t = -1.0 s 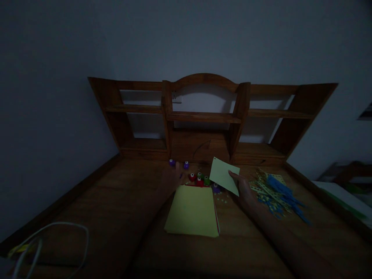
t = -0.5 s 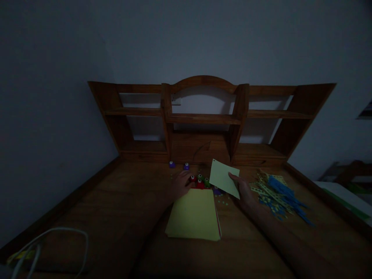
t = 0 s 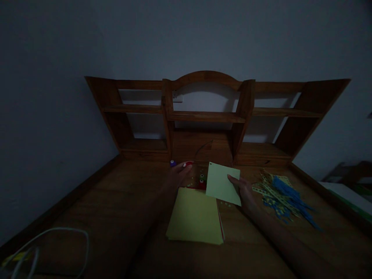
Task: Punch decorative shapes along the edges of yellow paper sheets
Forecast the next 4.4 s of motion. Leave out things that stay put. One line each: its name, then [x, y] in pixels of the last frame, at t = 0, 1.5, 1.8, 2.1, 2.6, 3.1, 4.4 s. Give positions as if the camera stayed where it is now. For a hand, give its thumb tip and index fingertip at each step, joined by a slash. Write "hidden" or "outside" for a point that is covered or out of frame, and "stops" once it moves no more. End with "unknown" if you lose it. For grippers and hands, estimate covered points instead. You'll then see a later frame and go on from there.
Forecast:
yellow paper sheet with punched edge: [223, 184] [216, 192] [216, 192] [216, 192] [216, 193] [216, 194] [214, 196]
red craft punch: [187, 165] [195, 177] [195, 179] stops
left hand: [191, 168]/[193, 165] [195, 170]/[197, 179] [197, 171]/[198, 179] [196, 172]/[198, 179] [203, 181]/[200, 183] stops
right hand: [229, 177]/[226, 178] [223, 183]/[222, 189] [223, 183]/[221, 189] [222, 183]/[221, 189] [222, 184]/[221, 190] [222, 184]/[221, 191] [220, 186]/[218, 190]

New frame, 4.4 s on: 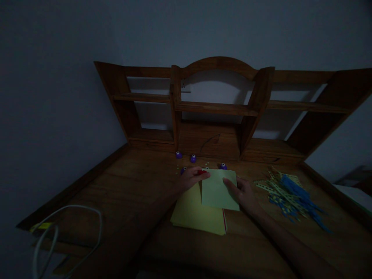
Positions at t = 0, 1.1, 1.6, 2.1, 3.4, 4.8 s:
red craft punch: [202, 173] [193, 164] [187, 159] [180, 154] [201, 172] [203, 175]
left hand: [210, 175]/[207, 176] [194, 157]/[193, 166] [183, 161]/[180, 163] [179, 150]/[184, 156] [206, 174]/[205, 174] [208, 177]/[208, 177]

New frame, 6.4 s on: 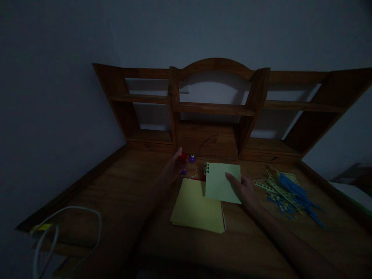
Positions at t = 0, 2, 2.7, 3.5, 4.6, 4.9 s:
yellow paper sheet with punched edge: [223, 182] [223, 184] [225, 180] [238, 170] [237, 170] [235, 172]
red craft punch: [183, 157] [170, 156] [172, 160] [174, 165] stops
green craft punch: hidden hidden hidden [214, 175] [199, 159] [203, 164]
left hand: [182, 150]/[185, 157] [170, 151]/[172, 161] [176, 156]/[173, 160] [209, 179]/[210, 173] [201, 161]/[202, 156] [200, 160]/[205, 158]
right hand: [229, 174]/[226, 179] [228, 176]/[226, 180] [231, 173]/[229, 175] [242, 167]/[237, 168] [241, 168]/[238, 169] [238, 168]/[234, 169]

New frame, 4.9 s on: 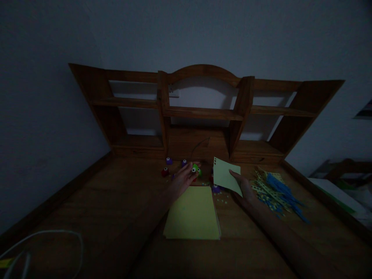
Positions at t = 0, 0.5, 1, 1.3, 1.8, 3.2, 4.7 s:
yellow paper sheet with punched edge: [227, 175] [221, 182] [219, 183] [219, 184] [218, 185] [216, 187] [219, 186]
green craft punch: [195, 169] [198, 171] [199, 171] [200, 172] [200, 175] [201, 180] [203, 182]
left hand: [193, 165]/[198, 164] [197, 171]/[199, 168] [200, 173]/[200, 172] [200, 174]/[200, 174] [203, 177]/[203, 177] [206, 181]/[204, 182] [209, 186]/[208, 184]
right hand: [230, 172]/[226, 172] [226, 175]/[224, 179] [225, 179]/[225, 184] [225, 178]/[224, 184] stops

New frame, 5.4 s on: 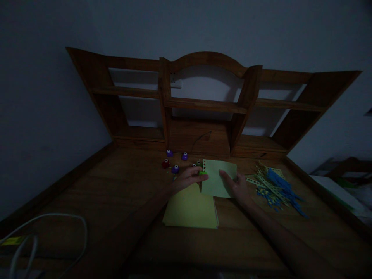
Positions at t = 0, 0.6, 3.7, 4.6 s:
yellow paper sheet with punched edge: [219, 178] [218, 179] [223, 175] [224, 172]
green craft punch: [203, 174] [202, 174] hidden [184, 157]
right hand: [222, 172]/[221, 176] [221, 173]/[219, 176] [226, 168]/[224, 170] [230, 169]/[228, 169]

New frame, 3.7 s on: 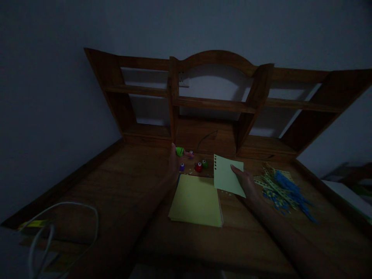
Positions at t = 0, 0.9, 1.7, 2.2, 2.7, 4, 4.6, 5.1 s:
yellow paper sheet with punched edge: [229, 175] [230, 172] [247, 175] [246, 175] hidden [243, 176] [241, 176] [237, 173]
green craft punch: hidden [190, 155] [196, 160] [196, 162] [197, 161] [199, 162] [198, 159] [197, 159]
right hand: [232, 168]/[230, 170] [236, 170]/[234, 169] [242, 170]/[241, 171] [242, 171]/[241, 171] unknown

